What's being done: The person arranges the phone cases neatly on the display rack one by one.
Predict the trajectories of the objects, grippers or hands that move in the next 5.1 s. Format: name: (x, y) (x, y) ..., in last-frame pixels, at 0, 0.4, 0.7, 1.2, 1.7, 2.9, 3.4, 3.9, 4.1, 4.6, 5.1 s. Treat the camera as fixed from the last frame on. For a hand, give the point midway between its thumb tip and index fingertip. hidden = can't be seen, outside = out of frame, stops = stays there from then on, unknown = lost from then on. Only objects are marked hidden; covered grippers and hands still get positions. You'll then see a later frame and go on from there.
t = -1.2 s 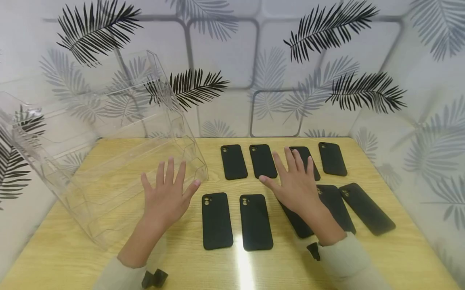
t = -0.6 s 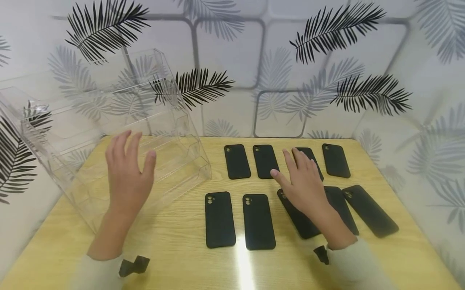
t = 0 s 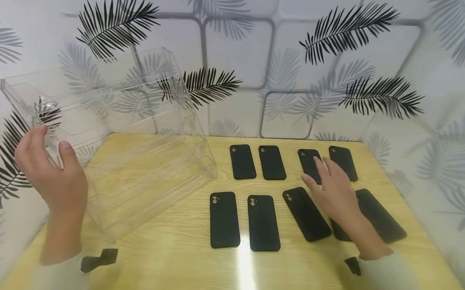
black phone case: (379, 215) (379, 215) (379, 215) (375, 216) (377, 215) (350, 188) (319, 176) (271, 160) (253, 151) (211, 126) (168, 96)
left hand: (71, 136) (63, 150) (66, 153) (71, 154) (72, 155) (71, 154) stops
right hand: (305, 164) (324, 170) (331, 172) (345, 182) (351, 192) (332, 169) (303, 157) (260, 142) (244, 135) (206, 110) (166, 81)

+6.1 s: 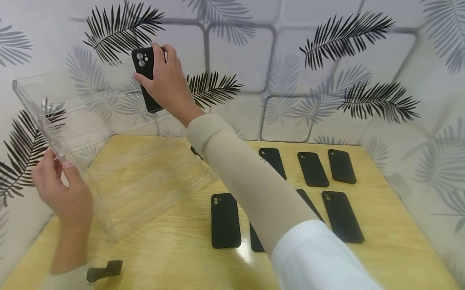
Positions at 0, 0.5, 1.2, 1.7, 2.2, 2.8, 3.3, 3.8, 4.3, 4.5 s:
right hand: (152, 66) (148, 69) (150, 70) (149, 73) (161, 75) (255, 118) (314, 135) (327, 144) (332, 151) (328, 153)

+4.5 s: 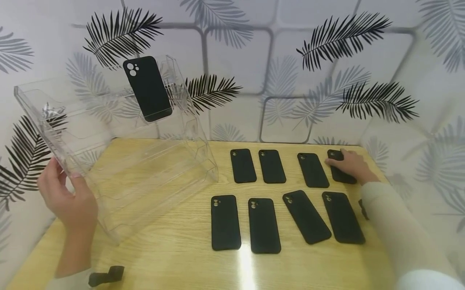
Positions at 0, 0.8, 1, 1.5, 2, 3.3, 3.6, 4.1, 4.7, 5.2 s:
black phone case: (341, 167) (343, 162) (340, 158) (320, 149) (286, 142) (193, 121) (180, 115) (144, 100) (123, 89) (110, 90)
right hand: (328, 153) (330, 148) (326, 144) (305, 135) (274, 129) (192, 107) (178, 100) (144, 84) (123, 74) (112, 75)

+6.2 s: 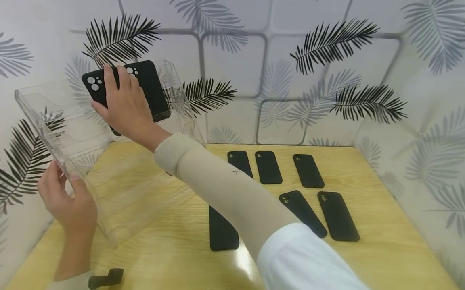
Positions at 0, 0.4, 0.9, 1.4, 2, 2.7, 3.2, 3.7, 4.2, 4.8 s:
black phone case: (111, 101) (114, 101) (114, 100) (116, 99) (120, 97) stops
right hand: (111, 89) (115, 87) (114, 86) (117, 83) (189, 87) (268, 122) (295, 141) (298, 155) (296, 158) (292, 152)

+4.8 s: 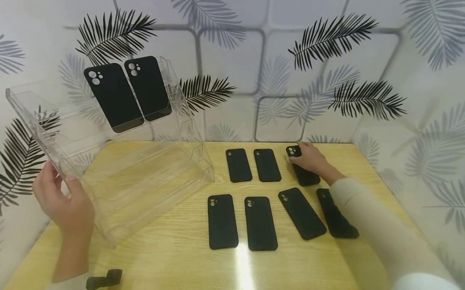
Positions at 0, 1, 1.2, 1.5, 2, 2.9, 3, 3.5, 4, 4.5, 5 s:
black phone case: (304, 165) (272, 154) (258, 152) (237, 148) (206, 141) (160, 121) (152, 117) (100, 108) (64, 92) (63, 96) (66, 101)
right hand: (290, 149) (261, 139) (248, 137) (229, 134) (200, 124) (157, 103) (150, 99) (101, 90) (66, 77) (65, 83) (65, 87)

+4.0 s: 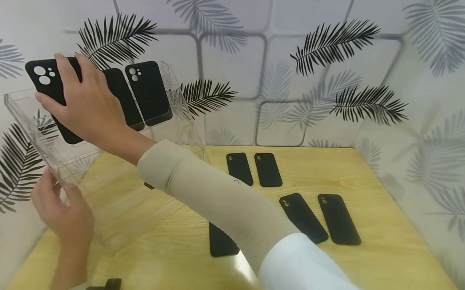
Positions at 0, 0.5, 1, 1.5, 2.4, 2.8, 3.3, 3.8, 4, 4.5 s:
black phone case: (63, 100) (63, 104) (66, 108) (73, 112) stops
right hand: (66, 84) (65, 89) (65, 93) (74, 97) (159, 115) (219, 128) (251, 140) (259, 154) (260, 156) (258, 158)

